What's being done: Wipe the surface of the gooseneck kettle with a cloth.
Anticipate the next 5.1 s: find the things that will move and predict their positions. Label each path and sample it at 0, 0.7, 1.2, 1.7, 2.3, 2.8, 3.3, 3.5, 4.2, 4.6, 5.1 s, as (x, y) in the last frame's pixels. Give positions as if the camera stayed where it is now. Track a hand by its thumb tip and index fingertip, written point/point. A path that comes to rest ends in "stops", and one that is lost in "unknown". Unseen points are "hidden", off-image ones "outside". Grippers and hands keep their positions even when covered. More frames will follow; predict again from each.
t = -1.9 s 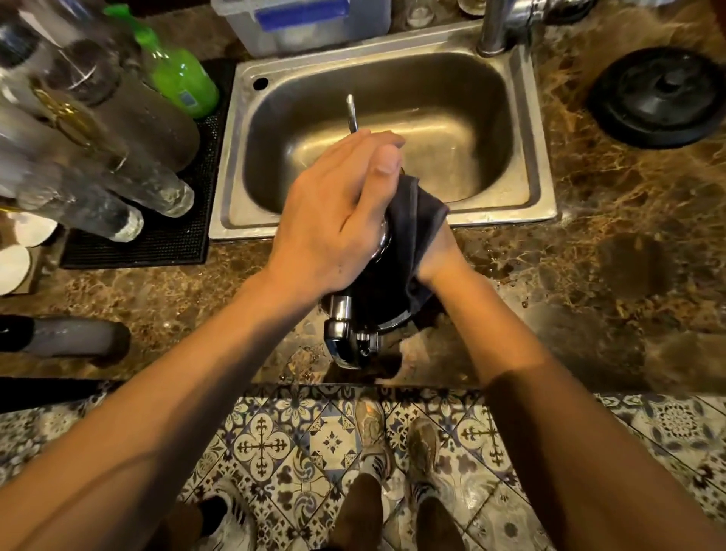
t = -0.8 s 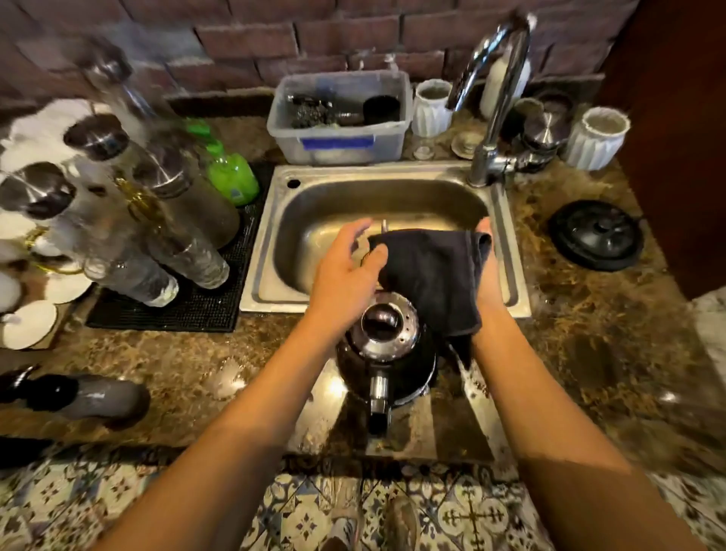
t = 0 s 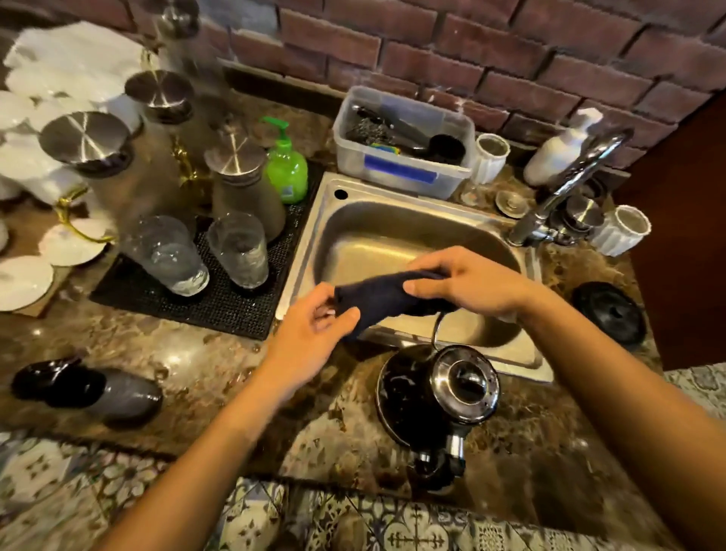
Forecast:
dark navy cloth: (386, 298) (420, 406) (428, 385) (418, 381) (420, 366) (415, 385) (394, 389) (411, 395) (403, 404) (420, 367) (416, 366)
left hand: (359, 315)/(360, 308) (417, 390)/(408, 348) (417, 374)/(422, 343) (408, 363)/(418, 337) (417, 344)/(428, 352) (431, 390)/(430, 364) (416, 409)/(399, 383) (429, 420)/(428, 397) (439, 446)/(450, 433) (426, 355)/(439, 357) (405, 359)/(411, 348)
right hand: (407, 286)/(398, 291) (429, 411)/(406, 387) (445, 352)/(433, 320) (448, 359)/(436, 316) (450, 360)/(439, 312) (451, 360)/(441, 315) (450, 361)/(436, 316) (450, 362)/(435, 318) (451, 364)/(434, 320) (453, 364)/(437, 318) (448, 367)/(430, 323)

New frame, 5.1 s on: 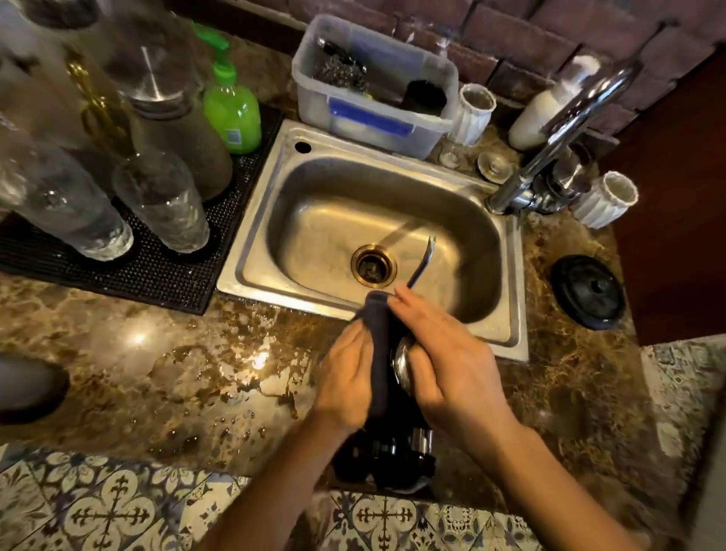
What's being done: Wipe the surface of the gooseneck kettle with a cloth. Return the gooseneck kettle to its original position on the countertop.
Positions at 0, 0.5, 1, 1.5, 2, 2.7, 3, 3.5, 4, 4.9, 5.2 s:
black gooseneck kettle: (402, 398) (402, 398) (402, 398) (402, 398) (402, 398) (402, 398) (402, 398) (402, 398) (403, 381) (474, 376) (545, 374)
dark navy cloth: (379, 347) (398, 320) (493, 259) (666, 316) (639, 391) (535, 429) (536, 437) (545, 442) stops
left hand: (366, 338)/(375, 325) (423, 303)/(433, 287) (520, 284)/(530, 166) (702, 291)/(719, 299) (674, 391)/(699, 403) (528, 486)/(522, 468) (525, 504)/(515, 473) (585, 482)/(567, 427) (334, 373)/(346, 380) (388, 365)/(411, 376) (452, 364)/(468, 371)
right hand: (412, 348)/(393, 296) (411, 307)/(431, 240) (528, 219)/(530, 166) outside outside (609, 510)/(583, 486) (585, 512)/(565, 485) (504, 469)/(491, 451) (422, 455)/(400, 448) (519, 455)/(484, 467) (624, 464)/(575, 469)

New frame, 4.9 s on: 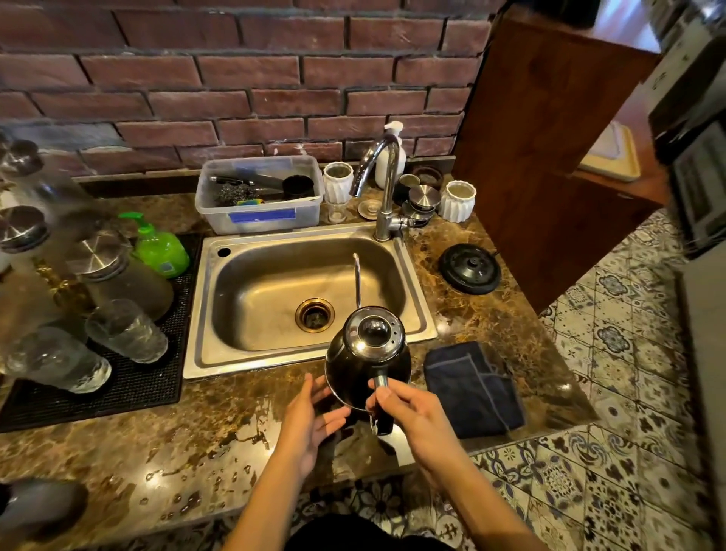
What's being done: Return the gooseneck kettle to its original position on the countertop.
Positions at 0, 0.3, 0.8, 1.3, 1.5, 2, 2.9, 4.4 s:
black gooseneck kettle: (369, 358) (408, 337) (473, 302) (507, 263) (505, 254) (493, 246) (487, 243) (482, 250)
left hand: (310, 376)/(332, 377) (351, 356)/(370, 357) (416, 320)/(434, 324) (455, 275)/(464, 284) (458, 261)/(470, 270) (452, 251)/(467, 258) (450, 252)/(461, 257) (460, 260)/(461, 269)
right hand: (378, 388)/(366, 407) (430, 366)/(416, 383) (511, 326)/(495, 341) (552, 272)/(529, 283) (546, 258)/(528, 269) (526, 244)/(516, 255) (519, 237)/(507, 248) (519, 245)/(504, 261)

